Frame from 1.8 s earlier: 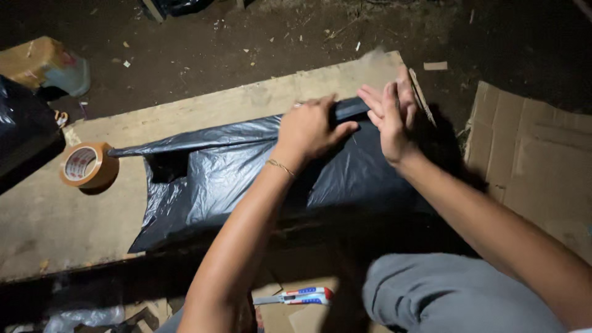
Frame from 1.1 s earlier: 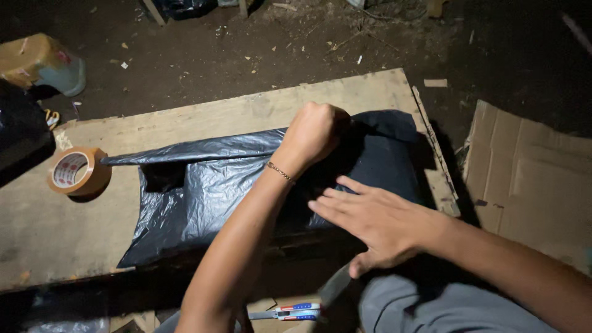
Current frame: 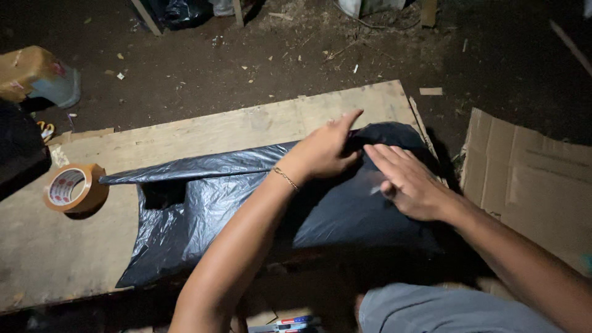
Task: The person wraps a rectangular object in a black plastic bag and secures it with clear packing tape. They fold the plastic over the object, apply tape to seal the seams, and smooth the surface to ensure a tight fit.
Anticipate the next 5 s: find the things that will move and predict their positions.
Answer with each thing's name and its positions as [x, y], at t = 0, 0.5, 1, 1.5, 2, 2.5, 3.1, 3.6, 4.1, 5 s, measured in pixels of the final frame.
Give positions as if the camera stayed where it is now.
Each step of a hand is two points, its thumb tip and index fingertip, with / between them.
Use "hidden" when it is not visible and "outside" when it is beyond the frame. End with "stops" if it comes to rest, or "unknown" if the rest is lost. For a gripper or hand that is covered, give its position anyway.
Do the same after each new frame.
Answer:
box wrapped in black plastic: [276, 199] [280, 193] [282, 196] [278, 194] [284, 187] [277, 194] [283, 194] stops
strip of clear tape: [373, 185] [475, 124] [446, 98] [434, 111] [409, 109] [381, 110] [361, 127] [364, 128] [431, 109] [359, 138]
left hand: [355, 154]/[356, 113] [393, 147]/[394, 126] [438, 190]/[424, 185] [362, 219]/[349, 179] [428, 180]/[412, 167] [357, 175]/[350, 170] [337, 181]/[310, 105] [206, 139]/[205, 145] [192, 145]/[188, 153] [199, 139]/[193, 155]
right hand: [376, 183]/[373, 147] [490, 142]/[418, 132] [454, 110]/[452, 94] [454, 112]/[444, 102] [440, 104]/[423, 98] [384, 106]/[375, 105] [369, 140]/[359, 128] [373, 140]/[367, 130] [443, 112]/[435, 104] [363, 150]/[359, 137]

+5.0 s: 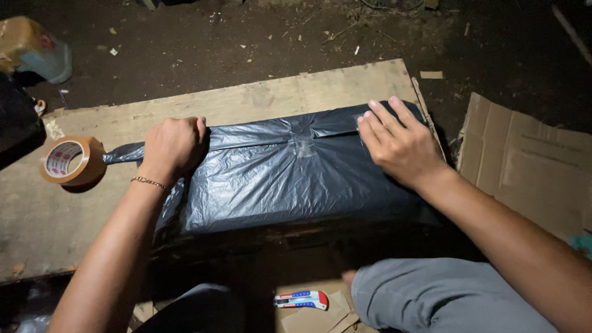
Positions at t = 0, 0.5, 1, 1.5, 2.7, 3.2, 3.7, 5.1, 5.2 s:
strip of clear tape: [364, 118] [365, 116] [361, 119] [359, 119] [363, 105] [361, 106] [361, 111] [366, 126] [366, 126]
left hand: [202, 120]/[195, 136] [203, 119]/[195, 138] [206, 121]/[195, 138] [199, 120]/[191, 126] [422, 180]/[397, 154] [458, 189]/[459, 183] [382, 177]/[378, 140] [439, 201]/[452, 181] [438, 201]/[451, 182]
right hand: [369, 131]/[364, 117] [372, 130]/[365, 116] [373, 138]/[363, 126] [363, 141]/[355, 120] [365, 109]/[369, 101] [367, 109]/[366, 99] [371, 118]/[364, 113] [383, 141]/[366, 130] [382, 142]/[365, 130]

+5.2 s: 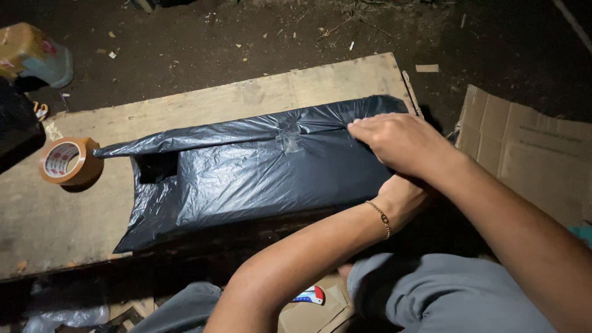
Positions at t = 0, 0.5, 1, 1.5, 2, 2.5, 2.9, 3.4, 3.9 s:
box wrapped in black plastic: [273, 171] [274, 170] [275, 170] [271, 171] [275, 157] [264, 161] [263, 159] [258, 162] [275, 160]
strip of clear tape: [352, 120] [353, 125] [353, 128] [353, 124] hidden hidden hidden [296, 128] [296, 128]
left hand: [432, 195]/[444, 175] [429, 196]/[442, 179] [424, 193]/[427, 177] [421, 197]/[426, 188] [390, 261]/[384, 254] [180, 191]/[158, 162] [126, 214]/[128, 219] outside [120, 181]/[105, 157]
right hand: [370, 136]/[353, 125] [369, 147]/[357, 138] [347, 107]/[347, 73] [340, 202]/[334, 147] [292, 158]/[293, 103] [269, 236]/[252, 209] [273, 156]/[275, 119] [249, 291]/[223, 265] [294, 222]/[287, 202]

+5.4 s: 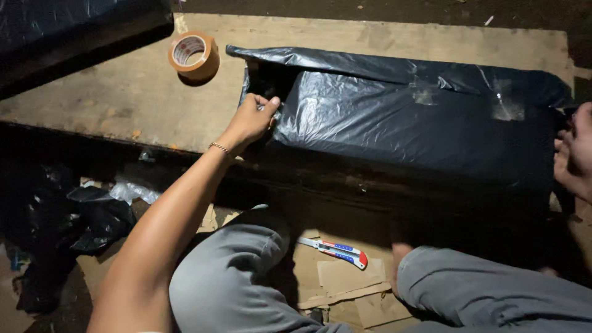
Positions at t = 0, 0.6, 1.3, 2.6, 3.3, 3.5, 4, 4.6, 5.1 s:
box wrapped in black plastic: [407, 113] [405, 113] [400, 118] [383, 98] [386, 109] [384, 112] [384, 112] [394, 116] [399, 118]
strip of clear tape: [506, 105] [509, 104] [509, 104] hidden [492, 107] hidden hidden hidden [508, 110]
left hand: [279, 100]/[267, 109] [235, 70]/[230, 77] [249, 77]/[239, 67] [259, 111]/[233, 118] [202, 89]/[201, 89] [319, 145]/[325, 130] [440, 197]/[485, 186] [306, 167]/[371, 112] [219, 104]/[226, 98]
right hand: [584, 108]/[554, 137] outside/[585, 107] outside/[575, 106] [414, 115]/[410, 89] [375, 86]/[371, 76] [495, 26]/[483, 15] [516, 45]/[519, 30] [486, 100]/[487, 91] [474, 195]/[467, 136]

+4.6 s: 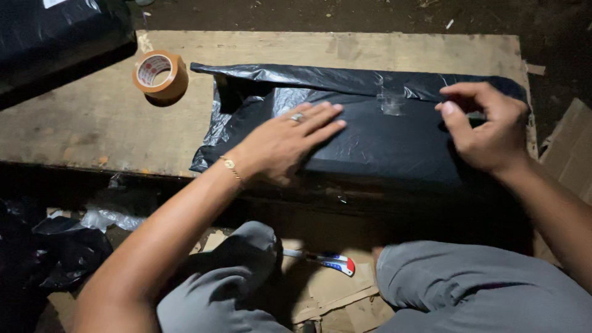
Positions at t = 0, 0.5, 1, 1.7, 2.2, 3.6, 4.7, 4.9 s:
box wrapped in black plastic: [365, 125] [371, 124] [368, 122] [377, 124] [379, 121] [366, 110] stops
left hand: [284, 180]/[343, 122] [189, 121]/[197, 114] [191, 130]/[191, 110] [191, 126]/[190, 113] [192, 119]/[189, 102] [105, 155]/[109, 161] [329, 109]/[316, 159] [340, 100]/[324, 141]
right hand: [450, 104]/[450, 95] [448, 194]/[436, 139] [335, 155]/[318, 125] [255, 152]/[249, 128] [235, 169]/[226, 134] [320, 233]/[291, 202] [340, 170]/[343, 181] [360, 163]/[348, 165]

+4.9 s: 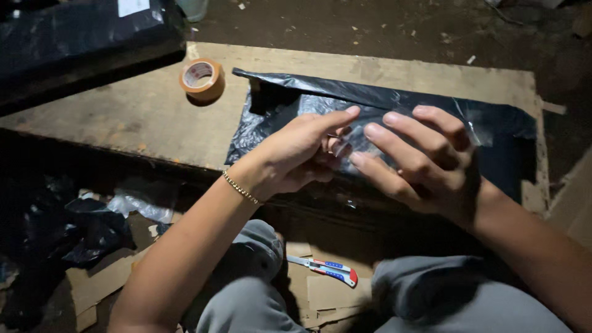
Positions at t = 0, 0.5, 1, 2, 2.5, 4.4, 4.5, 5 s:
strip of clear tape: [479, 131] [479, 131] [479, 131] [479, 131] [479, 131] [481, 87] stops
strip of clear tape: [346, 150] [370, 124] [408, 110] [385, 141] outside hidden hidden [446, 57]
left hand: [356, 105]/[338, 140] [347, 112]/[340, 132] [375, 122]/[346, 68] [368, 129]/[356, 84] [242, 75]/[250, 73] [293, 164]/[275, 179] [290, 165]/[271, 174] [320, 109]/[317, 85]
right hand: [368, 161]/[357, 159] [418, 135]/[416, 131] [436, 114]/[430, 120] [405, 126]/[379, 126] outside unknown

